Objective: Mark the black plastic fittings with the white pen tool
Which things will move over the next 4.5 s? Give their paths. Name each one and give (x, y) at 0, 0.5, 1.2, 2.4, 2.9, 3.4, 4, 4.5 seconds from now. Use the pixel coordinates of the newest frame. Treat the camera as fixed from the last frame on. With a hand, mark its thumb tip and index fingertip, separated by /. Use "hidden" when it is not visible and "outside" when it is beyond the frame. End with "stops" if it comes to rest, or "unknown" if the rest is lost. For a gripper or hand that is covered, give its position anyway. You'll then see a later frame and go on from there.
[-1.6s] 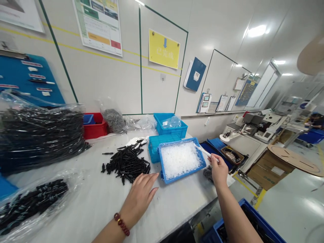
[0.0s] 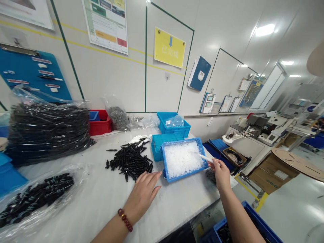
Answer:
white pen tool: (207, 159) (195, 170) (172, 182) (159, 202) (172, 205) (180, 199) (179, 202) (179, 204)
loose pile of black plastic fittings: (131, 160) (131, 160) (131, 160) (131, 160) (131, 159) (132, 157) (123, 165) (123, 161)
left hand: (159, 185)/(163, 173) (159, 183)/(161, 174) (160, 184)/(160, 184) (153, 229)/outside (160, 188)/(159, 169) (147, 166)/(151, 162) (146, 181)/(145, 170) (128, 177)/(130, 181)
right hand: (213, 158)/(211, 160) (204, 167)/(202, 168) (178, 178)/(178, 181) (161, 188)/(160, 193) (178, 189)/(176, 192) (185, 185)/(183, 188) (184, 188)/(181, 191) (183, 191)/(181, 193)

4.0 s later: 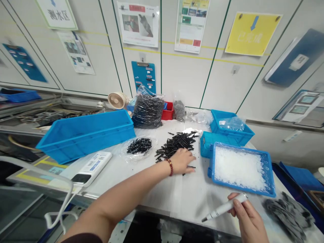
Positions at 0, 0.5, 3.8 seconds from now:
loose pile of black plastic fittings: (177, 147) (177, 144) (175, 155)
left hand: (192, 168)/(193, 159) (180, 158)/(180, 161) (173, 143)/(170, 142)

